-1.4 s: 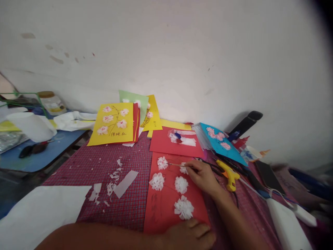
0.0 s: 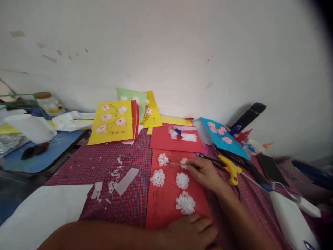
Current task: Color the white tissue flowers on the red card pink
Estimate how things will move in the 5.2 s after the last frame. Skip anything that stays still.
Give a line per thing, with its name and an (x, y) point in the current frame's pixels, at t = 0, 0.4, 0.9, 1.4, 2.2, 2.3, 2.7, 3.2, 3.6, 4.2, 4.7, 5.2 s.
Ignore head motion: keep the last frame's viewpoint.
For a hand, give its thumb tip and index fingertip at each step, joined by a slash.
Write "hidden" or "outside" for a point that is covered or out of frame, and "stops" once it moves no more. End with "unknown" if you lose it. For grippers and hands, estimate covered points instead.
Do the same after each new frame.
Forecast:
thin wooden stick: (180, 164) (179, 164) (179, 163) (190, 138) (189, 138) (189, 139) (186, 148) (176, 157) (176, 158) (179, 160) (179, 161) (178, 163)
left hand: outside/(218, 247) outside/(219, 247) outside/(218, 247) (216, 248)/(214, 230) (212, 242)/(214, 230) (212, 242)/(214, 230) (213, 245)/(213, 231) (215, 248)/(214, 235) (215, 249)/(218, 239) (213, 249)/(216, 241) outside/(217, 242) (212, 247)/(217, 240)
right hand: (188, 165)/(184, 167) (187, 165)/(184, 168) (189, 164)/(185, 166) (199, 142)/(195, 141) (195, 141)/(191, 141) (196, 142)/(192, 142) (194, 150)/(190, 150) (184, 160)/(180, 161) (186, 161)/(182, 162) (188, 163)/(184, 164) (188, 165)/(184, 165) (187, 166)/(184, 167)

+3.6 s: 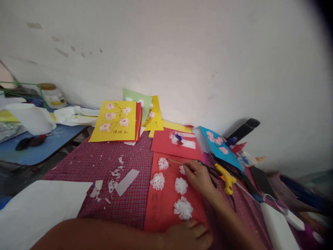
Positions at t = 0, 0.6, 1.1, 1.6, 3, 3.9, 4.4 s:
left hand: outside/(212, 247) outside/(210, 248) outside/(211, 249) outside/(211, 247) outside/(209, 239) stops

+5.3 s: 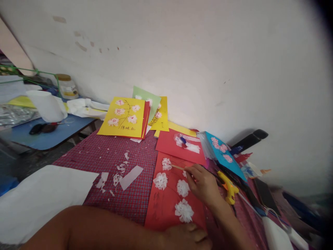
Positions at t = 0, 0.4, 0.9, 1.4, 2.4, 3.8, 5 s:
thin wooden stick: (180, 167) (181, 166) (180, 168) (192, 148) (186, 166) (179, 170) (201, 149)
right hand: (189, 172)/(184, 171) (189, 171)/(184, 171) (187, 171)/(183, 172) (198, 150)/(195, 151) (193, 171)/(189, 170) (184, 172)/(180, 172) (208, 156)/(205, 153)

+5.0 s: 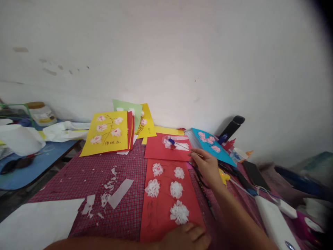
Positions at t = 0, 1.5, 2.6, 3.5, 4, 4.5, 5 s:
thin wooden stick: (185, 147) (195, 174) (194, 175) (193, 176) (193, 175) (192, 173) (190, 173)
left hand: outside/(207, 239) outside/(209, 249) stops
right hand: (191, 153)/(189, 150) (202, 175)/(202, 178) (199, 177)/(198, 180) (199, 179)/(196, 179) stops

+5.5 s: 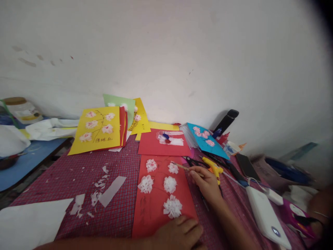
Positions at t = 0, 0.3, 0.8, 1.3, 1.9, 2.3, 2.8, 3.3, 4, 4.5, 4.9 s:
thin wooden stick: (184, 167) (187, 166) (176, 144) (188, 172) (189, 174) (188, 177) (189, 180) (191, 181) (189, 185) (187, 185) (190, 185)
left hand: outside/(203, 241) outside/(203, 241) (198, 242)/(199, 230) outside/(204, 243) outside/(204, 245) outside/(203, 245) stops
right hand: (191, 171)/(188, 172) (193, 170)/(191, 170) (181, 145)/(180, 146) (194, 177)/(190, 175) (198, 183)/(190, 181) (197, 185)/(188, 181) (200, 188)/(191, 186) (201, 191)/(192, 187) (200, 194)/(189, 189) (198, 195)/(189, 191) (200, 191)/(194, 189)

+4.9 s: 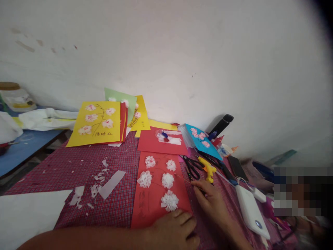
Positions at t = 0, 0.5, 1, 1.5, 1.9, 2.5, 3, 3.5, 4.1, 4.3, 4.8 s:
thin wooden stick: (187, 181) (186, 181) (186, 187) (193, 184) (197, 189) (198, 196) (200, 197) (201, 188) (199, 188) (199, 188) (188, 158)
left hand: (194, 247)/(195, 236) (195, 248)/(195, 236) (195, 248)/(195, 237) (195, 247)/(195, 236) (193, 236)/(186, 232) (177, 184)/(177, 185) (175, 183)/(175, 186) (169, 170)/(168, 175) (155, 171)/(156, 177) (171, 177)/(169, 183) (199, 244)/(196, 233)
right hand: (196, 187)/(190, 186) (196, 190)/(189, 185) (195, 194)/(188, 197) (202, 192)/(198, 190) (207, 198)/(203, 196) (212, 208)/(205, 204) (212, 208)/(206, 203) (206, 195)/(204, 196) (204, 195)/(202, 195) (203, 195)/(202, 194) (192, 156)/(186, 154)

